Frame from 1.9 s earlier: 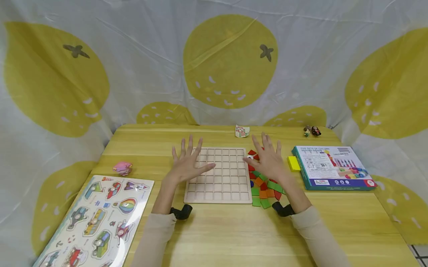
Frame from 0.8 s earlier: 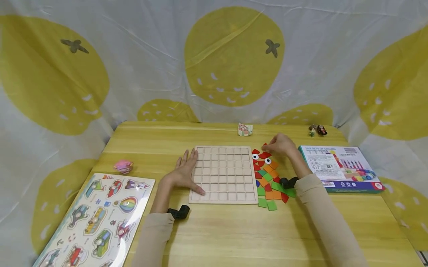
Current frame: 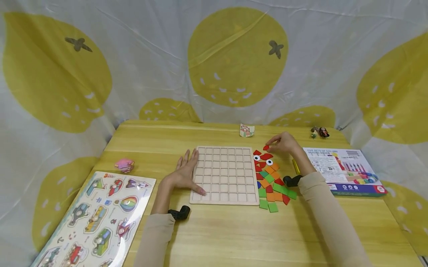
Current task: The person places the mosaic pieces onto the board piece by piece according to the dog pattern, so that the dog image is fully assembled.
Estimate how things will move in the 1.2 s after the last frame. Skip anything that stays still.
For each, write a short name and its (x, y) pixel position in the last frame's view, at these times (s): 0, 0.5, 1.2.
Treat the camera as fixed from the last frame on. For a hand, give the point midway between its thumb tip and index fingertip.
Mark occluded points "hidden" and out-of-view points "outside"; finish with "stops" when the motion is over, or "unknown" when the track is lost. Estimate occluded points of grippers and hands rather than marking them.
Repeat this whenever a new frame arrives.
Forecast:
red quarter-circle tile: (266, 148) (237, 146) (209, 150)
right hand: (264, 148) (234, 146) (205, 151)

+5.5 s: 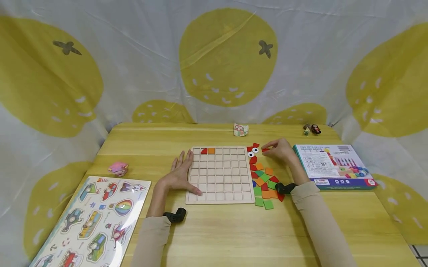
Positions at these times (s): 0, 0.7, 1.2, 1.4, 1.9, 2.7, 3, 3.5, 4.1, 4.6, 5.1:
red quarter-circle tile: (265, 150) (263, 150) (232, 149) (220, 150) stops
white eye tile: (255, 151) (255, 151) (255, 151) (255, 151) (255, 151) (255, 150) (255, 150) (255, 150) (255, 149) (204, 156) (205, 158)
right hand: (259, 151) (259, 152) (227, 150) (214, 152) (213, 152) (253, 153) (251, 152) (251, 152) (248, 151) (201, 157) (201, 156)

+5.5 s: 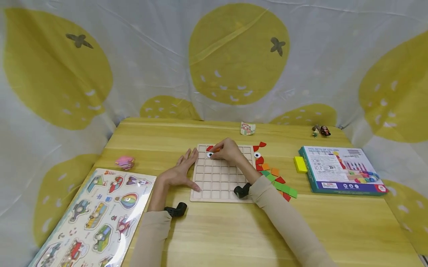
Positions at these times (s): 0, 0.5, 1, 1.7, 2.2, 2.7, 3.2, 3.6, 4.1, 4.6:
red quarter-circle tile: (262, 144) (262, 144) (263, 144) (267, 149) (267, 149) (215, 152) (202, 154) stops
right hand: (206, 154) (213, 150) (258, 145) (263, 150) (265, 150) (213, 153) (198, 155) (198, 155) (220, 150) (269, 175)

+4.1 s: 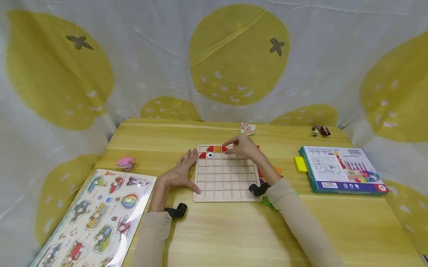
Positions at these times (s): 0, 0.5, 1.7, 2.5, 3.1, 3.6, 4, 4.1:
green square tile: hidden (273, 176) (206, 162) stops
red quarter-circle tile: (262, 159) (262, 159) (262, 159) (262, 159) (266, 155) (265, 153) stops
right hand: (220, 150) (270, 175) (204, 163) (208, 157) (263, 157) (260, 154) stops

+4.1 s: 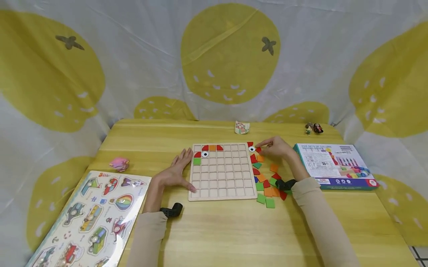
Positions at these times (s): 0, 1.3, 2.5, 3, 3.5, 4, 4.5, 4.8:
red quarter-circle tile: (258, 150) (197, 166) stops
right hand: (255, 150) (192, 169) (256, 158) (255, 159) (249, 155) (251, 158) (255, 161) (253, 161)

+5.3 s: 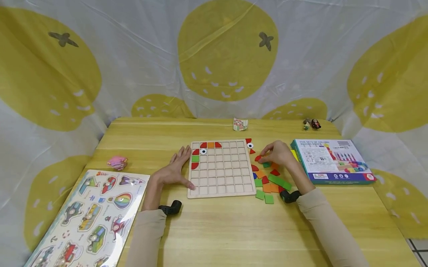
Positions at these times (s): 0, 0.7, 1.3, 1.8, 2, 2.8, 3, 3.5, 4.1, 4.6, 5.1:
red quarter-circle tile: (257, 159) (254, 155) (208, 158) (204, 160) stops
small red triangle tile: (252, 152) (252, 152) (252, 152) (252, 152) (252, 152) (252, 152) (252, 152) (252, 152) (253, 157) (252, 156) (221, 151)
right hand: (256, 159) (250, 157) (205, 161) (199, 160) (199, 161) (232, 147) (248, 146) (249, 152) (248, 152) (249, 157) (219, 152)

